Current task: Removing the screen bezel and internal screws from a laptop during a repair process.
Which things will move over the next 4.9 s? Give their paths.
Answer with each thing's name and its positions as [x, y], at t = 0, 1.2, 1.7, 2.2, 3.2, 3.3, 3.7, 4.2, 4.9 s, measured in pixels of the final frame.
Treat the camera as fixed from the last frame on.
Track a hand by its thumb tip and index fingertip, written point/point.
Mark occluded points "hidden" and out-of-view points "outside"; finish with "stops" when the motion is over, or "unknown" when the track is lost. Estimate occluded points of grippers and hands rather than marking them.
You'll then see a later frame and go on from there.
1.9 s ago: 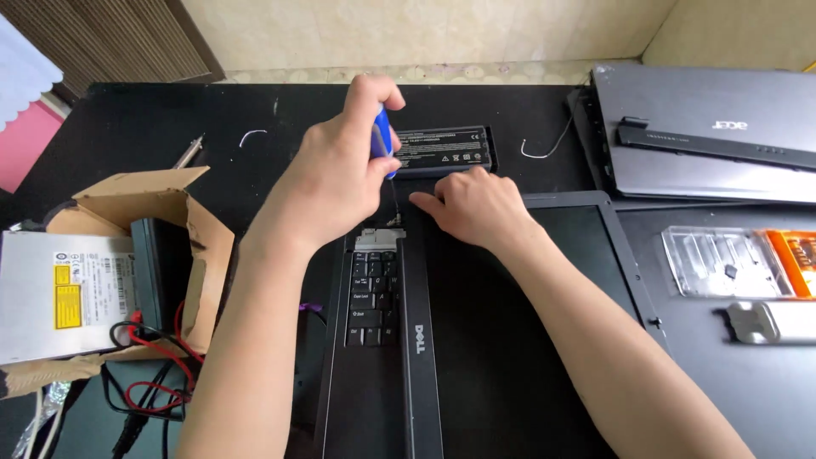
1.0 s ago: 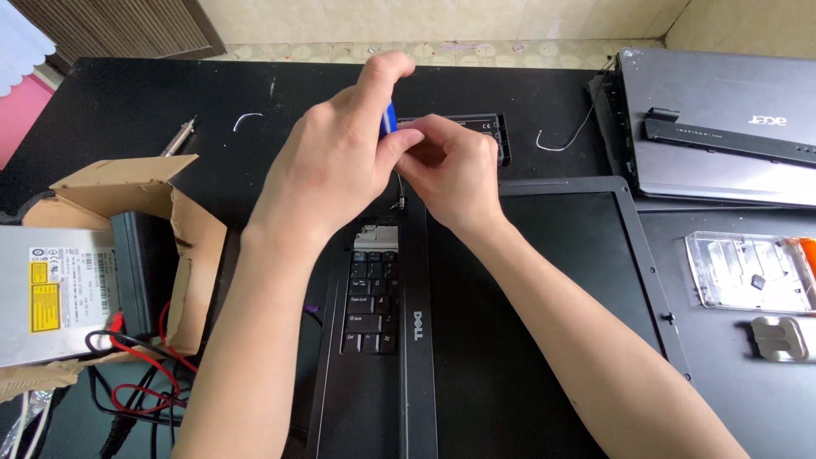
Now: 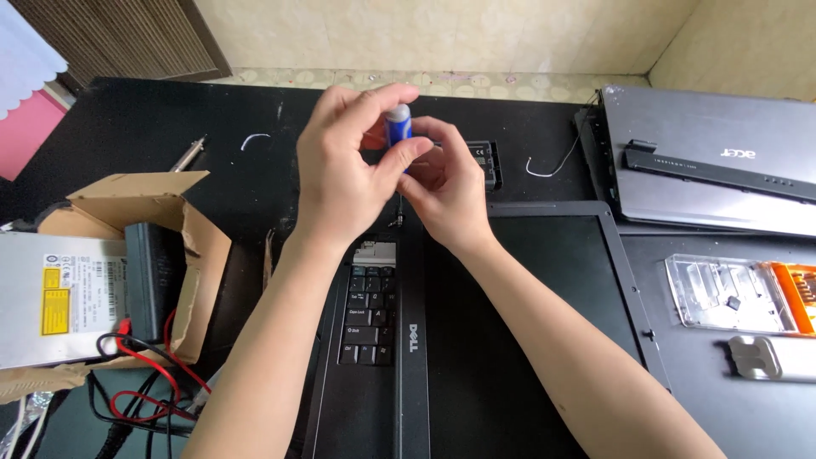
blue-handled screwdriver: [399, 138] [400, 142] [398, 150] [396, 144] [396, 145] [391, 146] [375, 145] [343, 124] [346, 132]
left hand: [428, 139]/[412, 92] [393, 136]/[406, 77] [403, 134]/[415, 76] [413, 145]/[409, 78] [404, 154]/[416, 82] [408, 154]/[409, 84] [388, 153]/[373, 75] [378, 118]/[316, 63] [380, 131]/[327, 64]
right hand: [393, 170]/[408, 132] [408, 168]/[411, 106] [404, 171]/[407, 101] [399, 173]/[404, 109] [407, 164]/[408, 119] [408, 166]/[418, 116] [419, 205]/[406, 201] [420, 216]/[404, 200] [400, 211]/[413, 200]

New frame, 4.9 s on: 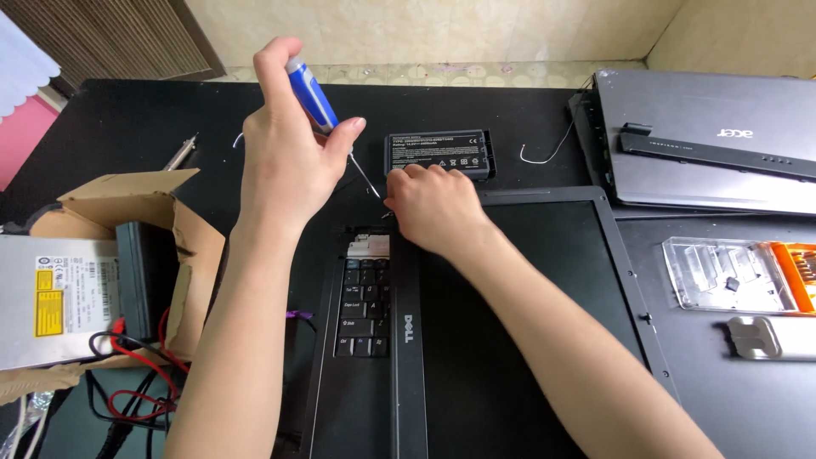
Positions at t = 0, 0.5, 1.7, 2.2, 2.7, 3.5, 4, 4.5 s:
blue-handled screwdriver: [328, 124] [307, 113] [374, 140] stops
left hand: [362, 122]/[303, 55] [339, 107]/[271, 42] [399, 151]/[375, 78] [397, 148]/[374, 76] [400, 150]/[378, 79] [407, 153]/[376, 82] [393, 151]/[385, 85] [383, 153]/[382, 97]
right hand: [391, 204]/[404, 192] [403, 198]/[403, 192] [382, 230]/[417, 195] [383, 230]/[418, 196] [383, 230]/[417, 194] [383, 230]/[417, 194] [383, 231]/[418, 199] [392, 210]/[396, 198]

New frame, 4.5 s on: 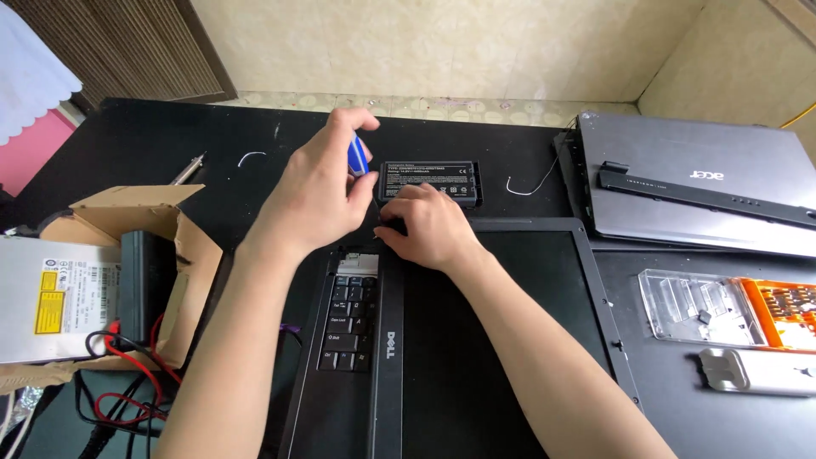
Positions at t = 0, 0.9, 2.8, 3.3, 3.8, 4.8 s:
blue-handled screwdriver: [361, 166] [295, 144] hidden hidden hidden hidden
left hand: [370, 177]/[371, 127] [317, 152]/[293, 91] [276, 183]/[274, 165] unknown
right hand: [379, 230]/[384, 219] [384, 219]/[394, 219] [384, 231]/[384, 222] [382, 224]/[374, 216] [384, 220]/[374, 227] [411, 205]/[414, 205]

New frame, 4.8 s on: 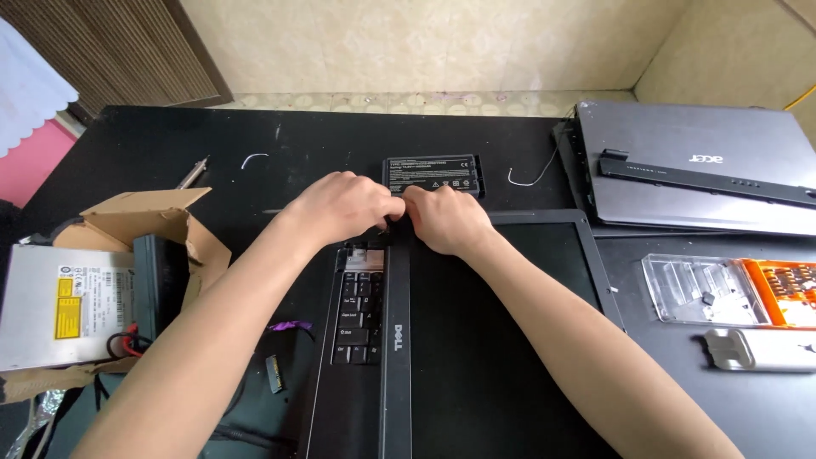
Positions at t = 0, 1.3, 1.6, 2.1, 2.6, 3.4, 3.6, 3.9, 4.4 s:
blue-handled screwdriver: hidden [267, 229] [271, 234] [273, 230] [285, 203] [276, 234] [266, 248] [255, 262] [263, 230]
left hand: [383, 223]/[388, 217] [379, 214]/[378, 211] [375, 211]/[378, 213] [384, 211]/[377, 217] [395, 209]/[387, 212] [383, 216]/[379, 213] [380, 216]/[375, 217] [382, 219]/[372, 226] [379, 223]/[381, 217]

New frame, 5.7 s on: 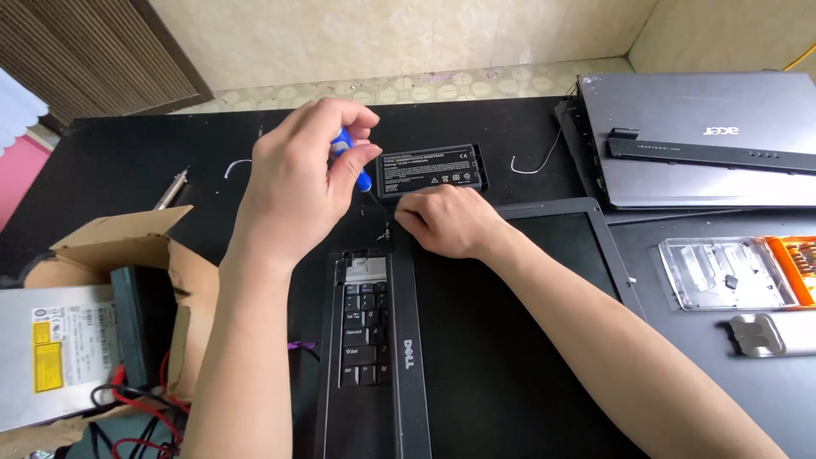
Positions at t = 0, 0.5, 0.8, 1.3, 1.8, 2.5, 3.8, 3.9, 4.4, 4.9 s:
blue-handled screwdriver: [358, 176] [365, 188] [364, 189] [367, 191] [365, 190] [375, 176] [362, 168] [361, 167] [371, 165] [363, 163]
left hand: [373, 143]/[368, 125] [381, 157]/[378, 143] [382, 157]/[380, 143] [381, 162]/[384, 154] [378, 158]/[379, 153] [377, 187]/[394, 134] [390, 178]/[362, 121] [367, 169]/[373, 122] [387, 173]/[382, 108] [381, 164]/[369, 115]
right hand: [402, 213]/[413, 222] [401, 246]/[387, 220] [402, 248]/[388, 224] [401, 249]/[388, 222] [402, 250]/[387, 222] [401, 249]/[387, 221] [384, 228]/[396, 218] stops

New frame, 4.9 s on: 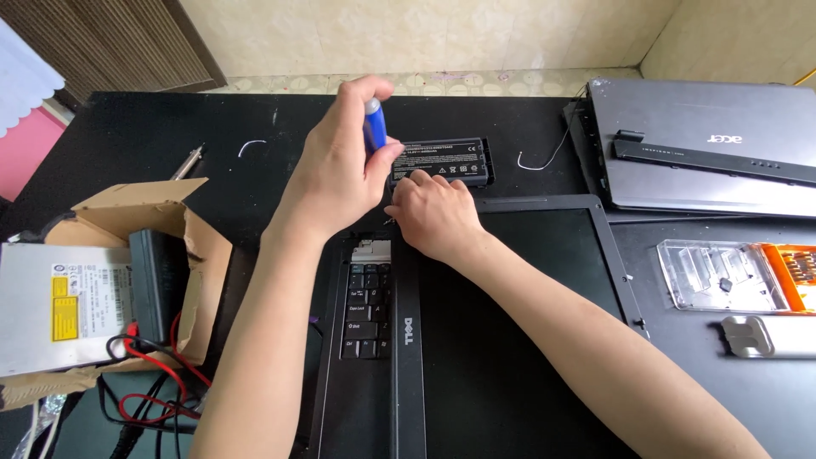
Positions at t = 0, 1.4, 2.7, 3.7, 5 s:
blue-handled screwdriver: [377, 142] [387, 145] [365, 137] [351, 121] [338, 173]
Dell laptop screen with black bezel: [523, 338] [523, 338] [523, 338] [523, 338] [509, 323]
left hand: [395, 144]/[387, 95] [412, 164]/[400, 94] [384, 144]/[352, 84] [389, 97]/[307, 45] [379, 164]/[352, 132]
right hand: [389, 210]/[403, 201] [389, 210]/[404, 199] [392, 210]/[404, 200] [652, 230]/[675, 231] [460, 222]/[514, 181]

